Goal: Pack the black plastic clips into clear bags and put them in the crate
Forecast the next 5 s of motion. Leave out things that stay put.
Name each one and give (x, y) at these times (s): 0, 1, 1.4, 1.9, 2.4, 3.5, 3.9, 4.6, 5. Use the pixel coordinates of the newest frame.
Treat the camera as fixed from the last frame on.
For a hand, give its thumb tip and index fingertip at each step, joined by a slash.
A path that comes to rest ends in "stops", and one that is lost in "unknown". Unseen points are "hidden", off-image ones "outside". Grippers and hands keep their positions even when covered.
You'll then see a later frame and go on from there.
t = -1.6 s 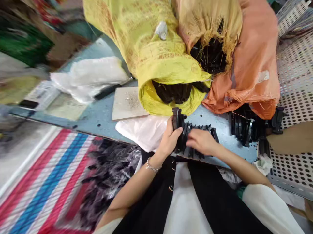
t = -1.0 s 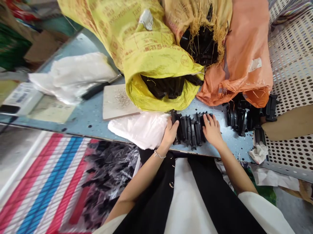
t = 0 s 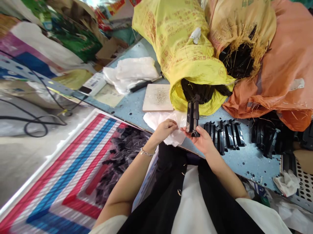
pair of black plastic clips: (193, 117) (193, 113) (194, 114) (193, 111) (190, 113) (182, 131) hidden hidden hidden
pair of black plastic clips: (209, 132) (209, 132) (209, 132) (209, 132) (209, 132) (209, 132) (207, 140) (204, 118) (193, 113)
clear plastic bag: (178, 130) (177, 127) (180, 127) (179, 125) (178, 127) (182, 125) hidden hidden hidden
left hand: (178, 126)/(177, 130) (174, 125)/(174, 128) (176, 127)/(176, 123) (173, 127)/(175, 128) (173, 128)/(178, 129) (185, 153)/(196, 140) (119, 159)/(116, 164) (179, 123)/(176, 126) (179, 127)/(179, 126)
right hand: (195, 127)/(189, 126) (191, 122)/(189, 121) (193, 123)/(190, 122) (192, 119)/(189, 119) (190, 121)/(186, 121) (179, 153)/(179, 141) (209, 129)/(202, 130) (202, 129)/(201, 130) (190, 119)/(189, 122)

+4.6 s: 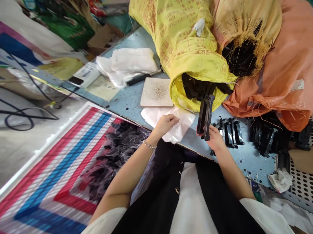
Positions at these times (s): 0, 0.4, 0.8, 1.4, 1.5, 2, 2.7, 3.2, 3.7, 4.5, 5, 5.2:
pair of black plastic clips: (205, 116) (194, 110) (200, 113) (194, 110) (191, 111) (197, 113) (193, 128) (182, 128) hidden hidden hidden hidden
pair of black plastic clips: (219, 133) (219, 133) (219, 133) (219, 133) (219, 133) (219, 133) (219, 133) (219, 133) (217, 137) (199, 120) (201, 114) (193, 111)
left hand: (178, 120)/(175, 124) (178, 125)/(178, 123) (178, 122)/(176, 124) (180, 125)/(178, 127) (176, 124)/(177, 126) (176, 125)/(178, 119) (168, 124)/(177, 113) (184, 152)/(193, 142) unknown
right hand: (202, 127)/(201, 128) (190, 117)/(189, 119) (197, 121)/(197, 123) (192, 119)/(191, 121) (189, 118)/(189, 120) (196, 122)/(194, 125) (194, 135)/(192, 138) (183, 144)/(180, 142) (219, 149)/(223, 147) (199, 131)/(199, 131) (198, 124)/(197, 125) (190, 120)/(191, 120)

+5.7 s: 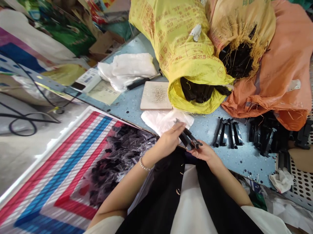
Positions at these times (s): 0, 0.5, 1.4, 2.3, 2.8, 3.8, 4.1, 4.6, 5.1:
pair of black plastic clips: (221, 132) (221, 132) (222, 133) (188, 115) (186, 140) (203, 158) (208, 144) (174, 144) hidden
clear plastic bag: hidden hidden hidden (178, 126) (182, 129) (184, 117) (204, 126) (172, 138) hidden
left hand: (176, 134)/(186, 124) (171, 138)/(178, 122) (129, 150)/(127, 152) (174, 125)/(176, 125) (176, 139)/(189, 129) (171, 129)/(172, 114) (187, 138)/(193, 127) (168, 159)/(174, 150) (127, 148)/(126, 151)
right hand: (192, 145)/(190, 145) (195, 148)/(187, 151) (222, 142)/(223, 137) (185, 123)/(186, 123) (188, 149)/(188, 148) (207, 164)/(196, 170) (210, 151)/(198, 151) (205, 150)/(202, 139) (232, 141)/(230, 140)

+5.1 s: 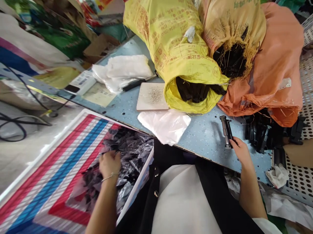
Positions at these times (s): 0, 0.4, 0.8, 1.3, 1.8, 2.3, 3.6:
pair of black plastic clips: (227, 131) (199, 126) (190, 112) (186, 135) (133, 152) hidden hidden
clear plastic bag: hidden (179, 121) (177, 125) (179, 127) (133, 150) hidden hidden
left hand: (123, 149)/(123, 153) (179, 124)/(177, 126) (173, 124)/(172, 124) (173, 135)/(183, 123) (142, 168)/(146, 164) unknown
right hand: (229, 139)/(227, 138) (200, 134)/(198, 133) (187, 122)/(186, 124) (189, 141)/(185, 146) (188, 137)/(184, 133) (191, 98)/(191, 94) (200, 156)/(205, 150)

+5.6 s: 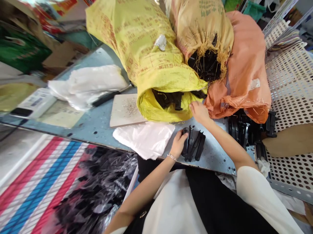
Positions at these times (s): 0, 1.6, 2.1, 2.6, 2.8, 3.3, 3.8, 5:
pair of black plastic clips: (189, 143) (195, 146) stops
pair of black plastic clips: hidden hidden (163, 131) (179, 140) (187, 148) stops
pair of black plastic clips: hidden hidden hidden hidden hidden (186, 133) (185, 142) (184, 141)
right hand: (190, 107)/(189, 107) (183, 141)/(183, 150) (179, 148)/(183, 153) (187, 109)/(187, 113) (192, 96)/(193, 95) (199, 137)/(196, 138) (192, 122)/(193, 127) (194, 117)/(192, 110)

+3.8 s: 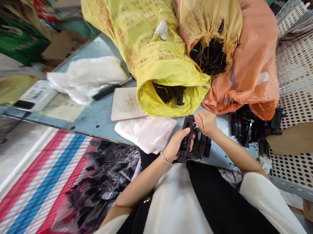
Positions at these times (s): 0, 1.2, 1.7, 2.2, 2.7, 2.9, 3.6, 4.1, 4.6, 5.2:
pair of black plastic clips: hidden (196, 106) (183, 142) (177, 140) (175, 154) (177, 150) (178, 148) (176, 143) (180, 136) (184, 132)
left hand: (190, 128)/(194, 136) (181, 128)/(181, 120) (185, 132)/(188, 130) (182, 131)/(180, 130) (187, 140)/(190, 142) (184, 140)/(181, 136) (185, 135)/(183, 134) (181, 132)/(181, 135) (180, 128)/(181, 132) (169, 137)/(165, 135)
right hand: (195, 117)/(196, 123) (197, 113)/(195, 105) (196, 127)/(194, 124) (186, 133)/(188, 131) (189, 146)/(196, 141) (189, 128)/(189, 142) (187, 132)/(190, 130) (180, 161)/(185, 160) (209, 134)/(207, 127) (184, 146)/(182, 143)

